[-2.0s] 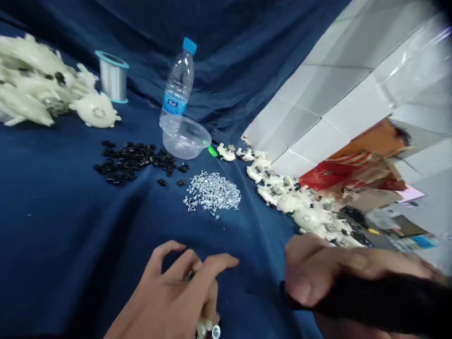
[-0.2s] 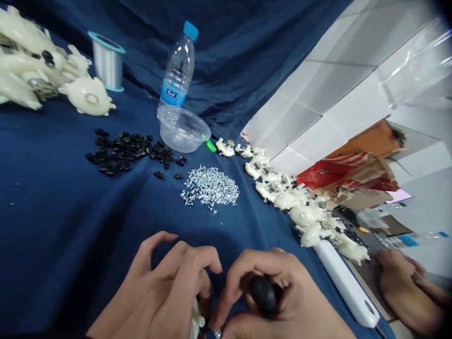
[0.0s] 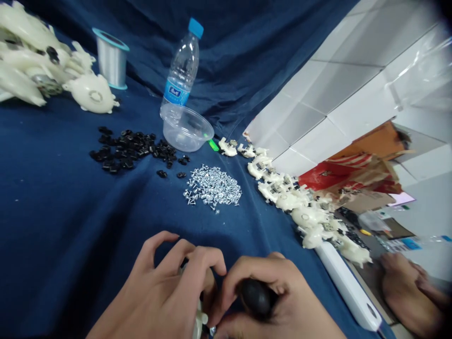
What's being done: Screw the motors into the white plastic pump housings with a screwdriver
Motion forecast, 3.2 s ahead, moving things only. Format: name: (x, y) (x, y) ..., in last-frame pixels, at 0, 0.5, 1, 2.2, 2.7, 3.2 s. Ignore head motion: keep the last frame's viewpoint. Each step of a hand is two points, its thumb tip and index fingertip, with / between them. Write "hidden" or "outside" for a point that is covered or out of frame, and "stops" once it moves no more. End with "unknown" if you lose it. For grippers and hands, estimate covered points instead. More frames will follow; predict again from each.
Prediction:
black-handled screwdriver: (256, 298) (252, 295) (255, 304) (262, 324) (262, 330) (263, 330)
right hand: (209, 333)/(220, 319) (210, 336)/(214, 321) (207, 323)/(211, 321) outside outside outside

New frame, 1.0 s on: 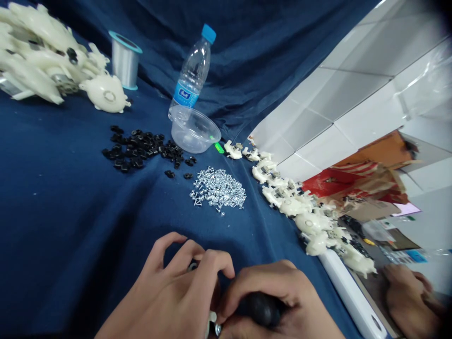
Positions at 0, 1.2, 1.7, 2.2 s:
black-handled screwdriver: (262, 309) (269, 330) (270, 336) (271, 336)
right hand: (214, 326)/(218, 324) outside outside outside

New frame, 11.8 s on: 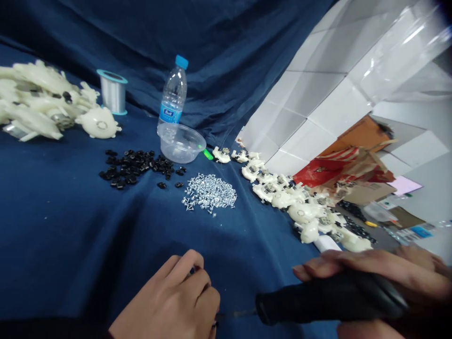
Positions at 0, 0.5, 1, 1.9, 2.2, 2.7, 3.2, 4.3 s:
black-handled screwdriver: hidden (302, 212) (303, 221) (358, 272) (322, 233) (286, 195) (282, 196) (259, 252)
white pump housing with motor: hidden hidden hidden hidden hidden (273, 194) (271, 200) (229, 276)

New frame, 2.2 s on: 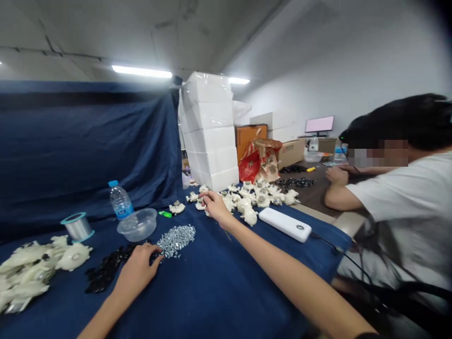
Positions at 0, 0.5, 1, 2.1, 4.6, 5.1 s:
black-handled screwdriver: (237, 216) (218, 205) (215, 208) (184, 258) (186, 263) (186, 263)
white pump housing with motor: hidden (212, 210) (211, 215) (174, 285) (176, 276) (176, 276)
left hand: (163, 253)/(160, 250) (164, 255)/(163, 253) (163, 260)/(160, 259) (169, 252)/(170, 250) unknown
right hand: (196, 197)/(198, 196) (212, 205)/(214, 200) (207, 211)/(209, 205) (168, 281)/(170, 271) (174, 276)/(168, 271) (174, 275)/(168, 271)

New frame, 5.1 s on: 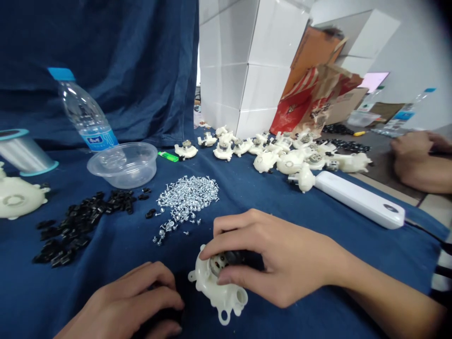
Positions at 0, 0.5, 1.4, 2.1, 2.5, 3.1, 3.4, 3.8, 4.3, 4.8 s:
black-handled screwdriver: (237, 257) (236, 259) (235, 267) (235, 266) (234, 264) (234, 265) (236, 265) stops
white pump housing with motor: (219, 282) (219, 284) (217, 296) stops
small silver screw: hidden hidden hidden (178, 296) (178, 296) (175, 287) (185, 284) (185, 281) hidden hidden
right hand: (216, 283)/(198, 265) (216, 285)/(199, 268) (213, 297)/(201, 279) (215, 295)/(203, 279) (216, 294)/(203, 280) (215, 295)/(202, 282) (215, 292)/(203, 279) (215, 296)/(201, 277) (214, 301)/(201, 278) (214, 301)/(201, 278)

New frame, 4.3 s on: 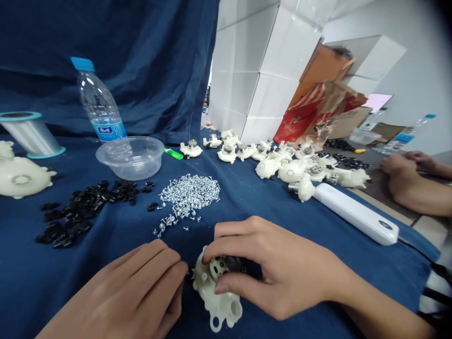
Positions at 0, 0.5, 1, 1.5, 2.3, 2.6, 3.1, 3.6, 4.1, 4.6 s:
black-handled screwdriver: (235, 264) (235, 265) (235, 266) (235, 266) (237, 263) (238, 264) (239, 266) (239, 265) (239, 265) (339, 187)
left hand: (170, 279)/(185, 284) (172, 281)/(194, 274) (173, 273)/(191, 279) (176, 276)/(188, 286) (179, 280)/(189, 287) (179, 280)/(186, 288) (179, 279)/(187, 286) (180, 277)/(194, 282) (185, 277)/(194, 284) (183, 278)/(193, 290)
right hand: (212, 293)/(200, 271) (212, 293)/(200, 271) (213, 294)/(199, 272) (213, 293)/(198, 270) (213, 289)/(199, 269) (214, 290)/(200, 270) (215, 292)/(202, 271) (215, 293)/(201, 270) (216, 289)/(201, 271) (331, 192)/(310, 127)

